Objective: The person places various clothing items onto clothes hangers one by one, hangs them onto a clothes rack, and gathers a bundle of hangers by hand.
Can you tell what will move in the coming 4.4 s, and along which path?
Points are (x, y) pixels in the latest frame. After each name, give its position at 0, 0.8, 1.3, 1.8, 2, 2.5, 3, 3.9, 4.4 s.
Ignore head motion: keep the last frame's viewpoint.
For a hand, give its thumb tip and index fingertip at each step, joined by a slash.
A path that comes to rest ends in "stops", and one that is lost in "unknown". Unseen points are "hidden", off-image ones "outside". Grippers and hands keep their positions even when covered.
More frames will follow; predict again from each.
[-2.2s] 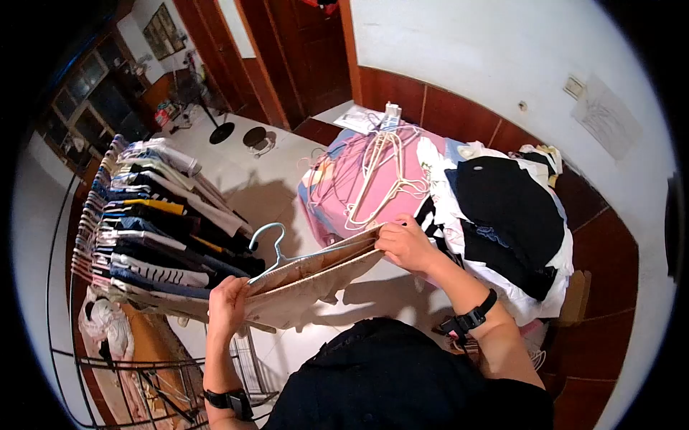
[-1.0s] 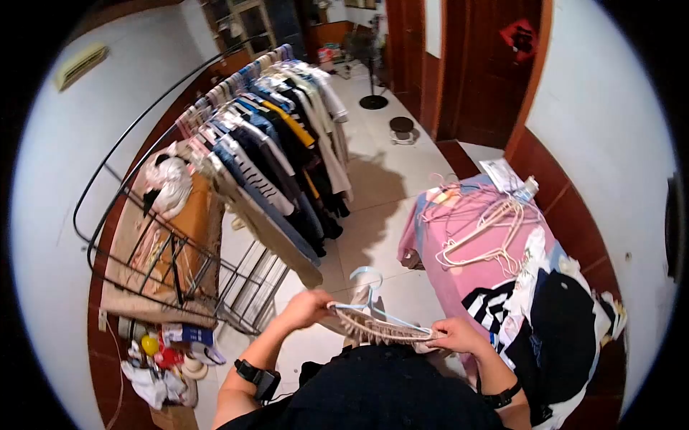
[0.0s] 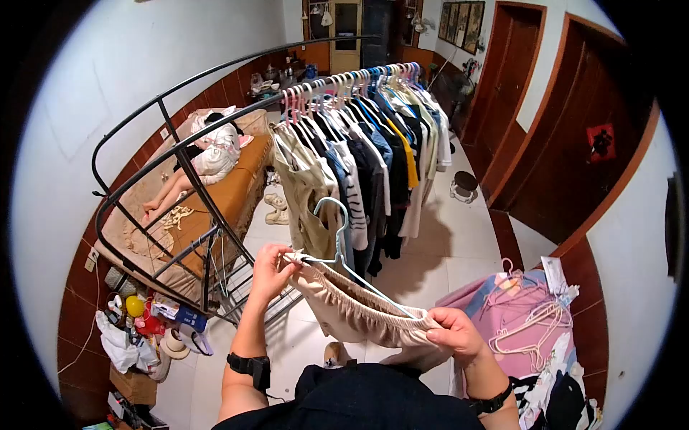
beige shorts: (355, 314) (309, 210) (307, 198) (302, 200) (305, 205) (288, 201) (288, 201) hidden hidden
light blue hanger: (340, 261) (280, 127) (283, 126) (284, 131) (284, 131) hidden hidden hidden hidden
left hand: (296, 264)/(287, 251) (322, 218)/(298, 181) (313, 201)/(297, 174) (316, 212)/(303, 191) (326, 233)/(311, 206) (399, 359)/(400, 348) (474, 419)/(468, 414) (508, 354)/(523, 333) (508, 352)/(522, 332)
right hand: (429, 331)/(418, 325) (302, 165)/(298, 164) (297, 160)/(292, 162) (304, 187)/(304, 176) (319, 207)/(320, 196) (417, 358)/(417, 348) (478, 429)/(478, 423) (536, 415)/(535, 412) (545, 411)/(544, 408)

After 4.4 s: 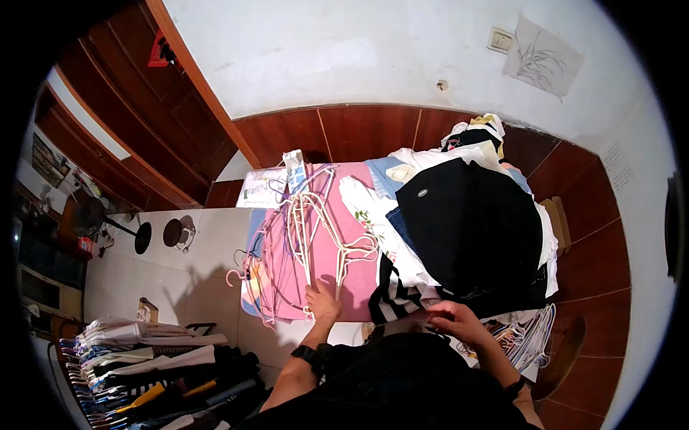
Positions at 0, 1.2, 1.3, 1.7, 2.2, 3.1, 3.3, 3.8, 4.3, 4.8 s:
cream plastic hanger: (324, 245) (346, 222) (387, 226) (528, 267) (553, 261) (536, 250) (539, 250) (546, 283) (419, 393) (365, 408)
black shorts: (474, 224) (474, 224) (474, 224) (474, 224) (478, 228) (480, 229) (484, 230) (485, 289) (377, 413) outside
left hand: (337, 299)/(315, 276) (366, 301)/(345, 268) (390, 310)/(376, 270) (435, 335)/(445, 297) (463, 283)/(460, 269) (449, 278)/(454, 262) (451, 278)/(456, 258) (451, 351)/(460, 341) outside outside
right hand: (432, 317)/(428, 309) (440, 318)/(437, 301) (438, 316)/(442, 281) (546, 288)/(548, 261) (531, 281)/(541, 268) (522, 274)/(525, 258) (530, 272)/(529, 257) (541, 326)/(547, 309) (440, 418)/(431, 417) (396, 423)/(383, 417)

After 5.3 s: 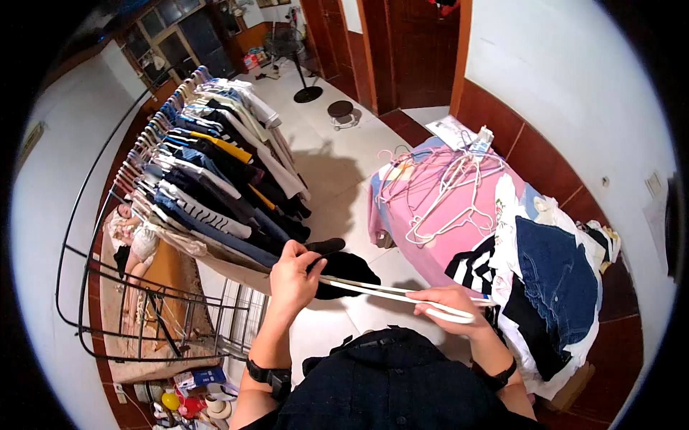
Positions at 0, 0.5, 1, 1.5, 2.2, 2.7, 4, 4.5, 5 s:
cream plastic hanger: (393, 293) (375, 305) (381, 311) (378, 308) (343, 272) (277, 305) (170, 347) (163, 341) (176, 308)
black shorts: (342, 275) (331, 300) (353, 329) (346, 341) (304, 343) (283, 340) (198, 355) (184, 343) (191, 310)
left hand: (323, 259)/(318, 255) (351, 288)/(346, 283) (360, 307)/(357, 295) (342, 309)/(347, 297) (275, 304)/(270, 294) (221, 332)/(216, 323) (170, 371)/(166, 365) (164, 361)/(159, 356) (178, 332)/(172, 327)
right hand: (418, 305)/(408, 291) (386, 302)/(374, 293) (396, 304)/(385, 295) (393, 305)/(389, 282) (359, 343)/(339, 328) (367, 315)/(362, 311) (295, 303)/(257, 280) (237, 287)/(236, 289) (229, 282)/(210, 265)

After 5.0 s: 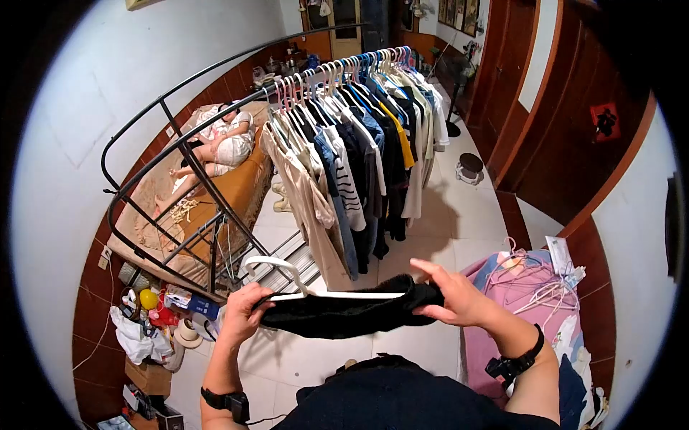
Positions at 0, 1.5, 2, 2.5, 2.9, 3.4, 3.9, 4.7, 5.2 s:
cream plastic hanger: (318, 293) (269, 120) (274, 123) hidden hidden hidden hidden hidden hidden
black shorts: (344, 312) (279, 163) (279, 157) hidden hidden hidden hidden hidden hidden
blue denim shorts: (571, 392) (571, 392) (571, 392) (571, 392) (571, 392) (571, 392) (571, 392) (561, 427) outside
left hand: (272, 303)/(270, 295) (321, 252)/(319, 250) (366, 273)/(369, 270) (466, 350)/(466, 348) (503, 384)/(508, 380) (512, 345)/(530, 321) (521, 354)/(543, 337) (548, 414)/(552, 419) (548, 429)/outside
right hand: (415, 310)/(410, 284) (293, 179)/(298, 168) (384, 259)/(390, 253) (464, 388)/(467, 382) outside/(477, 427) (512, 421)/(510, 420) (526, 414)/(524, 413) outside outside

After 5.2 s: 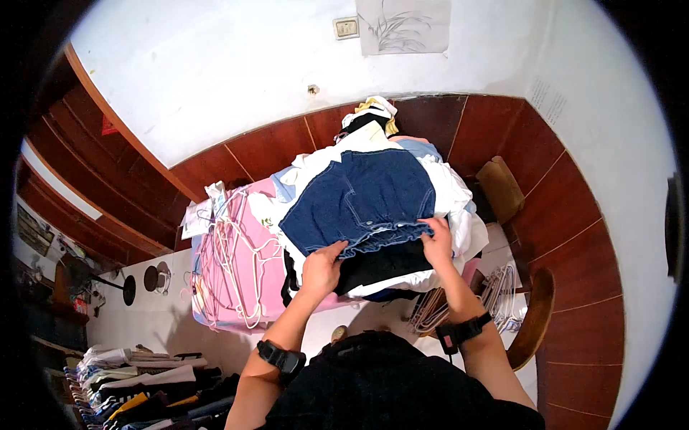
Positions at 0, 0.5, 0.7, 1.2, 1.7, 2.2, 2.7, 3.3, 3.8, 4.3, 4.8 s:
blue denim shorts: (364, 202) (370, 236) (369, 240) (369, 285) (338, 317) (314, 325) (294, 323) (251, 308) (255, 302) (253, 321) (286, 357)
pale pink plastic hanger: (239, 267) (239, 267) (239, 267) (239, 267) (239, 267) (239, 267) (239, 267) (239, 267) (249, 249) (213, 276) (279, 305)
left hand: (340, 260)/(345, 242) (371, 317)/(382, 306) (334, 363)/(349, 354) (226, 362)/(242, 362) (266, 292)/(245, 278) (262, 294)/(245, 285) (290, 349)/(288, 317) (227, 295)/(228, 291) (234, 282)/(236, 274) (225, 317)/(226, 308) (247, 365)/(245, 352)
right hand: (423, 232)/(421, 217) (421, 263)/(410, 248) (401, 281)/(402, 265) (374, 334)/(390, 304) (323, 378)/(346, 379) (289, 349)/(318, 350) (276, 335)/(282, 325) (258, 279)/(265, 276) (267, 275)/(271, 271) (231, 279)/(228, 278) (279, 356)/(270, 332)

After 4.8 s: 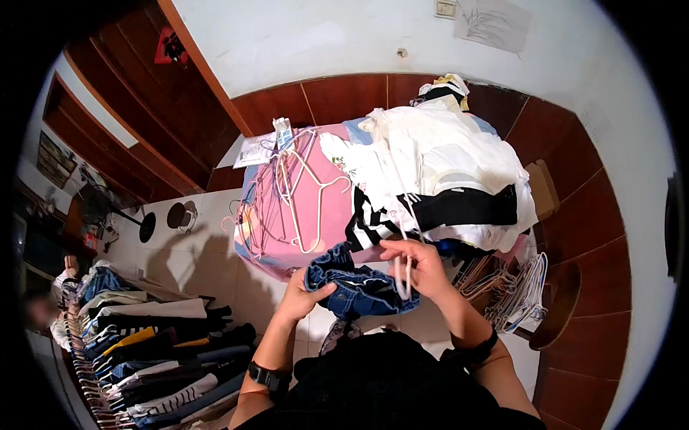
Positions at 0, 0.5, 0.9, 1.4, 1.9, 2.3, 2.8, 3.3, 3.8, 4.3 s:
blue denim shorts: (361, 287) (353, 301) (343, 300) (365, 287) (415, 285) (416, 292) (369, 291) (401, 295) (428, 306) (398, 297)
pale pink plastic hanger: (401, 210) (361, 233) (349, 233) (444, 243) (483, 230) (476, 250) (481, 309) (460, 289) (471, 279) (457, 276)
left hand: (335, 282)/(334, 267) (333, 300)/(336, 256) (322, 299)/(322, 275) (325, 274)/(315, 271) (335, 272)/(341, 265) (367, 279)/(372, 279) (358, 293)/(371, 281) (376, 299)/(383, 292) (420, 287)/(421, 272) (399, 287)/(396, 277)
right hand: (386, 267)/(382, 239) (374, 279)/(375, 270) (371, 274)/(369, 266) (419, 264)/(419, 255) (475, 254)/(480, 246) (473, 277)/(473, 266) (506, 299)/(496, 296) (461, 296)/(458, 291) (470, 272)/(482, 259) (430, 308)/(420, 285)

